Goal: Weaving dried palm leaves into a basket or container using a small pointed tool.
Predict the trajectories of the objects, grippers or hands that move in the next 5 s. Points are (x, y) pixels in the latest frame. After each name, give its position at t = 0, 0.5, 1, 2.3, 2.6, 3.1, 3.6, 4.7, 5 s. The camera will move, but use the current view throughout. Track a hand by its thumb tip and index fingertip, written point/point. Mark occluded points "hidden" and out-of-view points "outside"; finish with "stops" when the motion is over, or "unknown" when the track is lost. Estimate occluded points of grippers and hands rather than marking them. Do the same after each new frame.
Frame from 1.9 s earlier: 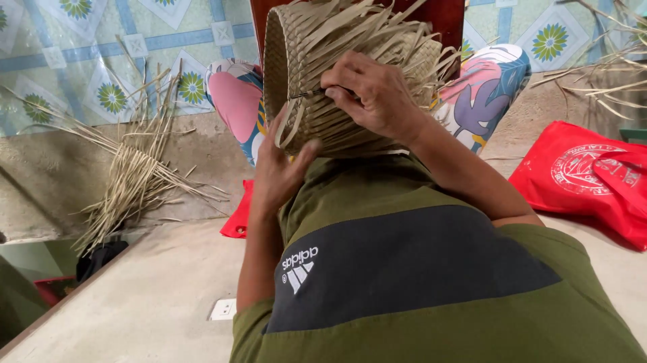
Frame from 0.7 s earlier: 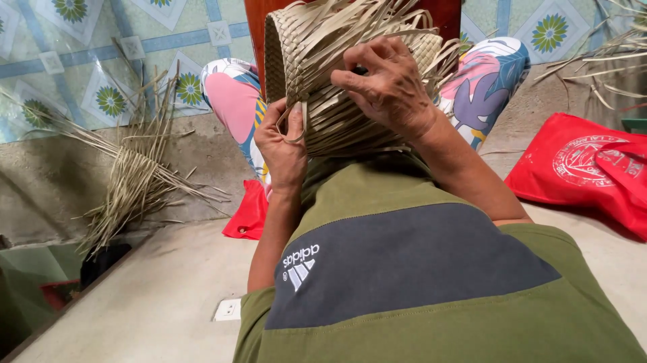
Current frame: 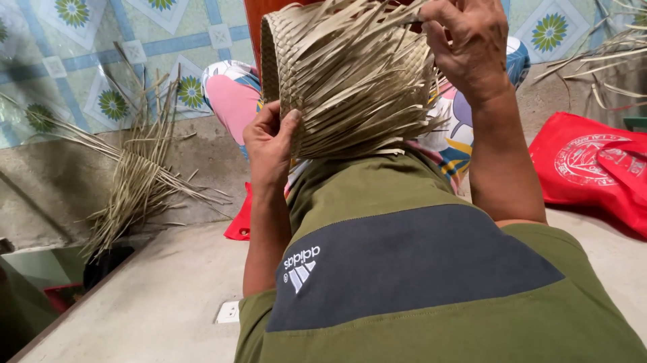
small dark pointed tool: (419, 26) (461, 37) (344, 84) (348, 75) (311, 131) (336, 79) (334, 83) (315, 95) (312, 93)
left hand: (295, 116)/(295, 105) (301, 100)/(302, 105) (301, 102)/(310, 103) (305, 103)/(304, 85) (327, 127)/(322, 93) (300, 101)/(301, 92) (299, 103)/(301, 93) (304, 112)/(309, 103) (297, 142)/(297, 132)
right hand: (429, 22)/(424, 19) (444, 35)/(440, 30) (349, 72)/(343, 71) (360, 75)/(348, 70) (319, 145)/(302, 130) (350, 69)/(355, 68) (346, 74)/(351, 73) (320, 91)/(326, 86) (328, 85)/(330, 86)

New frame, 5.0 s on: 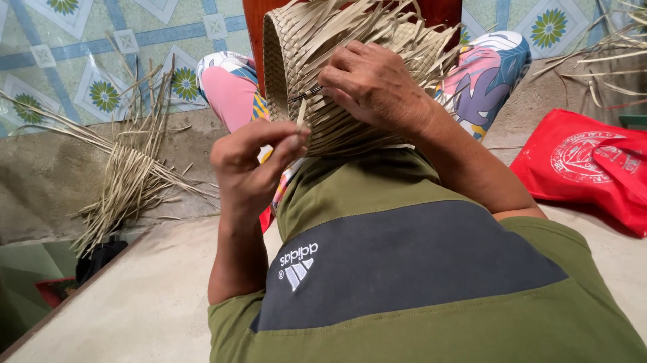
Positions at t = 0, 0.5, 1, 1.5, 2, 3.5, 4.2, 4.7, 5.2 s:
small dark pointed tool: (313, 91) (315, 93) (317, 91) (314, 93) (312, 92) (336, 81) (334, 79) (332, 78) (316, 85)
left hand: (298, 141)/(298, 132) (288, 119)/(289, 123) (290, 119)/(286, 120) (292, 114)/(287, 115) (294, 111)/(287, 110) (285, 103)/(297, 92) (291, 107)/(288, 99) (296, 103)/(295, 95) (297, 118)/(256, 73)
right hand: (329, 83)/(331, 83) (327, 90)/(330, 89) (327, 89)/(330, 88) (327, 90)/(330, 89) (326, 90)/(327, 86) (350, 70)/(355, 76) (381, 36)/(388, 48) (344, 67)/(350, 71) (327, 76)/(331, 77)

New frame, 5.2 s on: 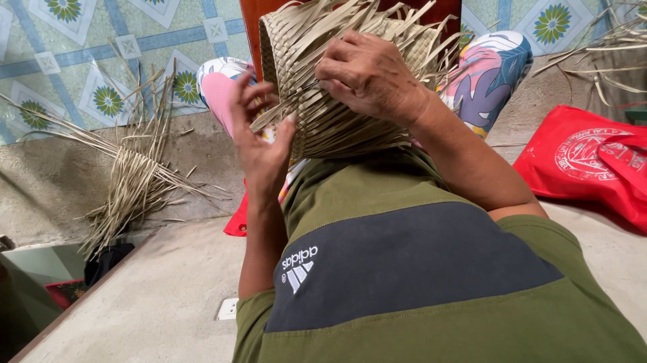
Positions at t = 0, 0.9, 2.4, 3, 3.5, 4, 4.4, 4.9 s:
small dark pointed tool: (313, 86) (300, 89) (304, 94) (311, 93) (332, 79) (336, 83) (340, 86) (354, 53)
left hand: (295, 120)/(252, 75) (266, 121)/(267, 106) (283, 112)/(278, 110) (287, 99)/(288, 80) (280, 96)/(278, 102) (289, 89)/(286, 100) (297, 99)/(292, 97) (253, 100)/(282, 87)
right hand: (324, 77)/(328, 78) (315, 80)/(313, 79) (317, 90)/(316, 87) (317, 90)/(315, 89) (328, 82)/(323, 85) (333, 73)/(332, 82) (347, 91)/(335, 89) (370, 48)/(364, 46)

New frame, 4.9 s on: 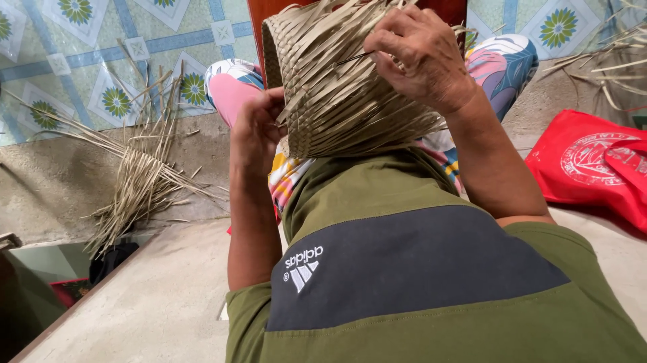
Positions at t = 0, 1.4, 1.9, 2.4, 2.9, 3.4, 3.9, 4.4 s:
woven palm-leaf basket: (350, 81) (353, 85) (351, 86) (346, 89) (368, 81) (338, 89) (338, 84) (343, 88)
small dark pointed tool: (362, 55) (457, 33) (444, 42) (416, 71) (394, 96) (471, 69) (335, 91) (332, 89)
left hand: (261, 100)/(290, 89) (299, 98)/(292, 90) (301, 87)/(309, 89) (318, 115)/(320, 107) (307, 133)/(310, 123) (290, 111)/(296, 101) (285, 102)/(292, 85) (303, 107)/(291, 80)
right hand: (377, 51)/(372, 50) (454, 29)/(447, 25) (450, 37)/(449, 27) (463, 56)/(460, 59) (381, 94)/(377, 90) (441, 46)/(440, 42) (335, 94)/(329, 80) (333, 96)/(341, 89)

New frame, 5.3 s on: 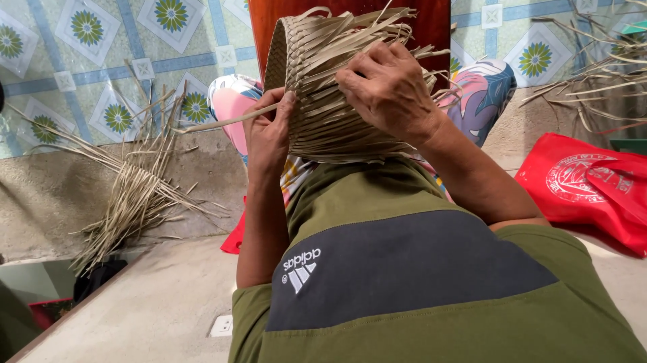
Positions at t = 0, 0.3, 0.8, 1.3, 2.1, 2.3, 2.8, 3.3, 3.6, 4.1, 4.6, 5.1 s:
small dark pointed tool: hidden hidden (333, 89) (318, 93) (311, 100) (310, 101) (314, 103) (311, 101) (312, 100) (317, 96) (330, 95) (341, 95)
left hand: (292, 96)/(301, 94) (292, 96)/(300, 94) (297, 97)/(303, 95) (299, 102)/(305, 92) (294, 168)/(291, 158) (295, 140)/(297, 134) (289, 119)/(288, 111) (284, 104)/(277, 103) (272, 140)/(265, 96) (306, 111)/(301, 104) (300, 111)/(298, 106) (305, 109)/(303, 108)
right hand: (346, 78)/(343, 74) (346, 76)/(347, 73) (344, 80)/(346, 82) (327, 86)/(331, 82) (321, 92)/(324, 91) (323, 93)/(325, 91) (327, 99)/(328, 97) (322, 100)/(325, 96) (324, 97)/(324, 95) (325, 94)/(327, 90) (339, 85)/(339, 84) (349, 93)/(351, 95)

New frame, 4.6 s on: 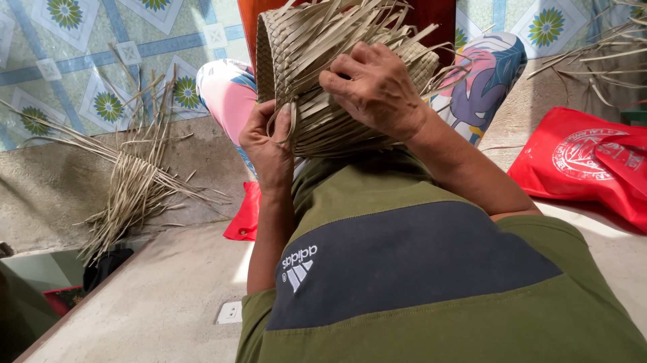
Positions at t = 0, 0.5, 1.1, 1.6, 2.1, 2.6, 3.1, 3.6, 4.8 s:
small dark pointed tool: (318, 92) (331, 90) (330, 88) (330, 93) (338, 89) (381, 50) (445, 39) (446, 88) (340, 84)
left hand: (288, 111)/(286, 105) (293, 108)/(291, 107) (312, 113)/(295, 100) (296, 104)/(294, 96) (296, 99)/(297, 102) (299, 109)/(293, 97) (297, 106)/(297, 108) (316, 95)/(315, 107) (298, 92)/(304, 98)
right hand: (328, 80)/(328, 80) (340, 88)/(341, 90) (338, 85)/(341, 85) (337, 96)/(340, 94) (344, 89)/(344, 89) (392, 44)/(391, 44) (451, 39)/(451, 38) (444, 92)/(450, 80) (359, 74)/(356, 79)

